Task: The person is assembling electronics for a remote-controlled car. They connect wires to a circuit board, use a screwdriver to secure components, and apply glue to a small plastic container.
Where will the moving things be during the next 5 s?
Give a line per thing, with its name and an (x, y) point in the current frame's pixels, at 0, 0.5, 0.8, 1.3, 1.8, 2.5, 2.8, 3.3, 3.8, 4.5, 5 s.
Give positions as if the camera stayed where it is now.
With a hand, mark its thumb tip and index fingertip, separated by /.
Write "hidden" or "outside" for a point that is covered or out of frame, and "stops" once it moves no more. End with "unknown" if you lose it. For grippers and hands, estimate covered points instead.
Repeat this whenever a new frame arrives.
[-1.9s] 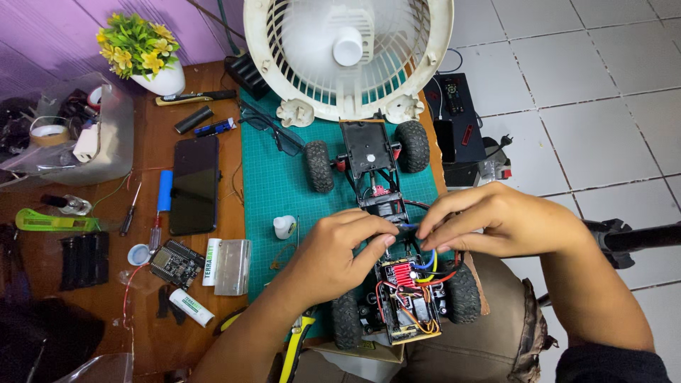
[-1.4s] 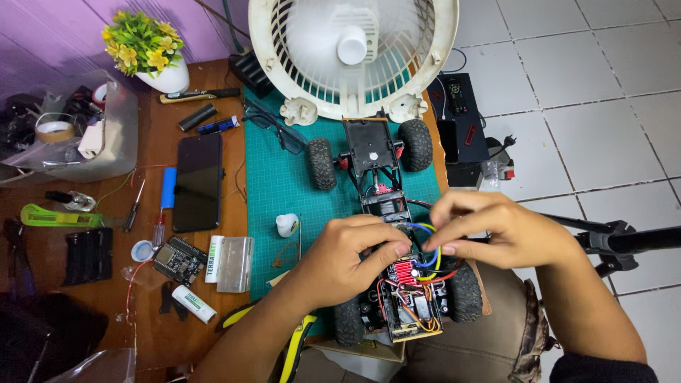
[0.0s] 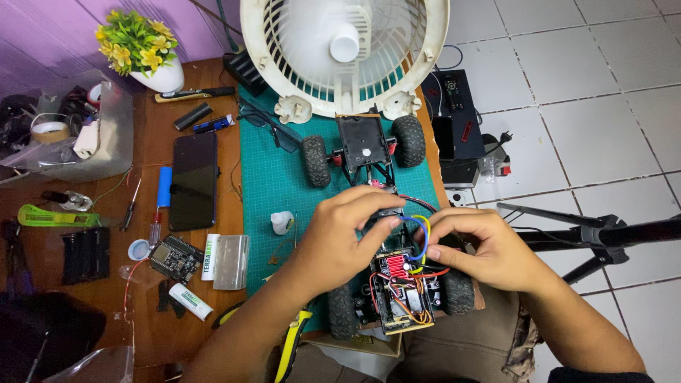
blue and yellow wires: (424, 232) (427, 235) (434, 236) (418, 249) (420, 264) (422, 260) (425, 260) (430, 237) (438, 249) (443, 253) (449, 256)
left hand: (394, 223)/(399, 204) (400, 224)/(405, 215) (390, 222)/(401, 207) (366, 224)/(367, 213) (374, 230)/(366, 223) (374, 226)/(371, 223) (371, 224)/(373, 220) (363, 223)/(361, 213) (392, 227)/(394, 218) (389, 220)/(400, 214) (382, 220)/(407, 213)
right hand: (432, 253)/(430, 248) (437, 257)/(431, 248) (447, 238)/(450, 236) (390, 237)/(394, 214) (384, 234)/(395, 212) (389, 240)/(394, 229) (396, 237)/(397, 228) (406, 236)/(434, 224) (408, 231)/(418, 230) (418, 227)/(425, 224) (430, 233)/(455, 243)

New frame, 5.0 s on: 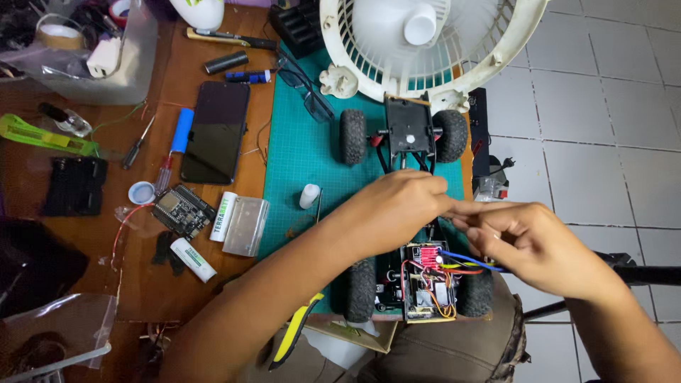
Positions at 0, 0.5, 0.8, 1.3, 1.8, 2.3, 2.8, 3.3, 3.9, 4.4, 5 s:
RC car chassis: (418, 209) (423, 211) (429, 213) (429, 211) (431, 212) (431, 214) (432, 212) (434, 214) (424, 214) stops
blue and yellow wires: (481, 261) (480, 238) (483, 240) (459, 235) (458, 246) (459, 248) (455, 241) (457, 236) (450, 236) (459, 233) (457, 232)
left hand: (425, 213)/(454, 210) (427, 234)/(439, 205) (445, 226)/(441, 208) (459, 246)/(451, 239) (450, 249)/(473, 240) (453, 254)/(459, 239) (461, 253)/(451, 239) (456, 244)/(456, 230) (431, 238)/(435, 228) (448, 225)/(458, 211) (445, 217)/(454, 201)
right hand: (466, 235)/(488, 249) (483, 248)/(467, 234) (491, 258)/(461, 212) (465, 230)/(446, 189) (461, 225)/(446, 193) (472, 245)/(461, 203) (473, 253)/(463, 208) (472, 255)/(465, 209) (462, 251)/(462, 207) (459, 228)/(448, 209) (450, 220)/(443, 202)

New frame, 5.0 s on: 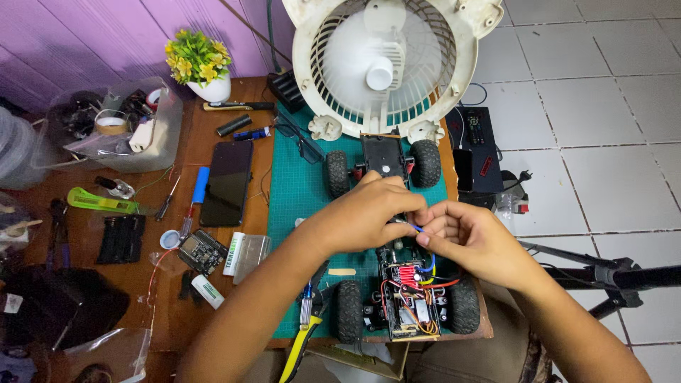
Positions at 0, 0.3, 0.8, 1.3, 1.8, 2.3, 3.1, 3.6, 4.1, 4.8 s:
blue-handled screwdriver: (308, 292) (308, 292) (308, 292) (308, 292) (308, 292) (306, 278) (351, 232) (374, 230) (351, 223) (339, 240)
blue and yellow wires: (430, 251) (434, 251) (438, 252) (441, 252) (452, 260) (445, 258) (444, 268) stops
left hand: (413, 238)/(418, 223) (388, 203)/(389, 195) (395, 204)/(399, 199) (397, 227)/(404, 221) (393, 221)/(400, 212) (320, 291)/(300, 290) (349, 248)/(347, 232) (367, 233)/(352, 238) (355, 224)/(338, 228) (352, 242)/(333, 246)
right hand: (426, 241)/(419, 225) (426, 243)/(420, 224) (422, 243)/(414, 222) (428, 236)/(419, 209) (443, 242)/(426, 212) (427, 230)/(418, 207) (429, 235)/(421, 219) stops

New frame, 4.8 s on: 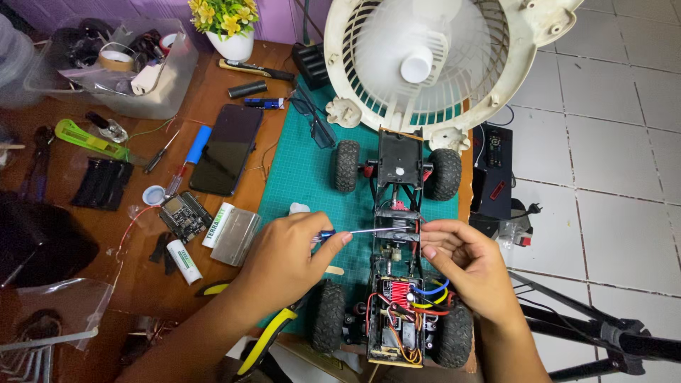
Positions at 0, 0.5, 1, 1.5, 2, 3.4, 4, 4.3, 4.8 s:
blue-handled screwdriver: (334, 234) (333, 226) (351, 227) (334, 234) (336, 234) (325, 242) (293, 261) (283, 260) (287, 264)
left hand: (349, 239)/(327, 239) (345, 230)/(323, 242) (358, 233)/(335, 232) (348, 236)/(331, 243) (347, 233)/(314, 257) (337, 246)/(318, 249) (282, 282)/(265, 279) (276, 281)/(264, 274) (279, 283)/(270, 273)
right hand: (428, 252)/(424, 230) (427, 253)/(425, 228) (427, 252)/(425, 227) (426, 253)/(424, 229) (426, 254)/(424, 228) (412, 232)/(430, 231) (418, 224)/(433, 217) (427, 222)/(423, 226) (431, 226)/(419, 226)

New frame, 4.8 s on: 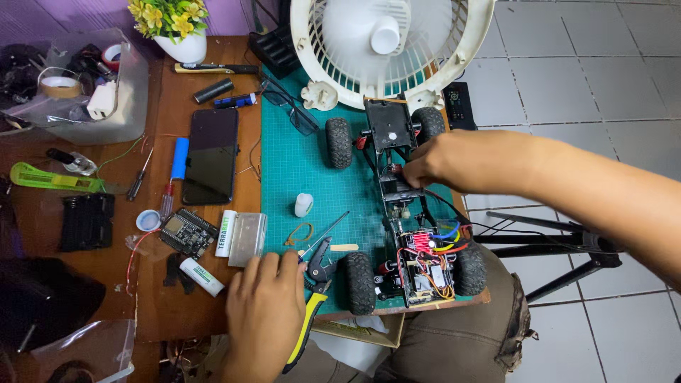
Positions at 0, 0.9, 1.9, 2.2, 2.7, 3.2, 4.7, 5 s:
RC car chassis: (403, 203) (405, 201) (417, 199) (415, 198) (414, 198) (409, 197) stops
blue-handled screwdriver: (308, 250) (309, 239) (284, 250) stops
blue and yellow wires: (450, 234) (450, 234) (448, 230) (448, 233) (435, 221) (449, 213) (456, 224) (453, 226)
left hand: (304, 270)/(293, 263) (314, 270)/(300, 249) (421, 199)/(450, 181) (421, 201)/(439, 193) (428, 184)/(433, 179) (419, 177)/(425, 170) (421, 185)/(423, 179) (420, 184)/(420, 180)
right hand: (432, 182)/(420, 185) (430, 191)/(421, 179) (474, 214)/(466, 208) (469, 235)/(469, 234) (450, 229)/(447, 220) (452, 199)/(450, 174) (441, 201)/(438, 190) (439, 200)/(436, 190)

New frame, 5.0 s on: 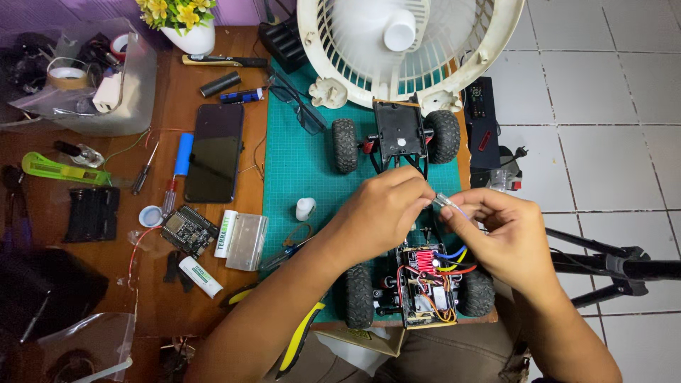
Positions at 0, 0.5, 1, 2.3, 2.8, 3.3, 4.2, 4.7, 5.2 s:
blue and yellow wires: (463, 243) (466, 243) (463, 244) (464, 257) (459, 258) (459, 256) (454, 261) (465, 247) (473, 242)
left hand: (427, 201)/(428, 197) (427, 198)/(431, 193) (428, 201)/(432, 196) (387, 201)/(368, 185) (383, 220)/(379, 194) (382, 201)/(384, 198) (378, 205)/(372, 194) (401, 211)/(404, 205) (404, 210)/(406, 202)
right hand: (448, 216)/(446, 205) (453, 217)/(451, 205) (448, 216)/(449, 204) (441, 226)/(443, 203) (432, 224)/(435, 195) (420, 216)/(410, 198) (424, 204)/(428, 190) (484, 243)/(469, 225) (500, 247)/(485, 232)

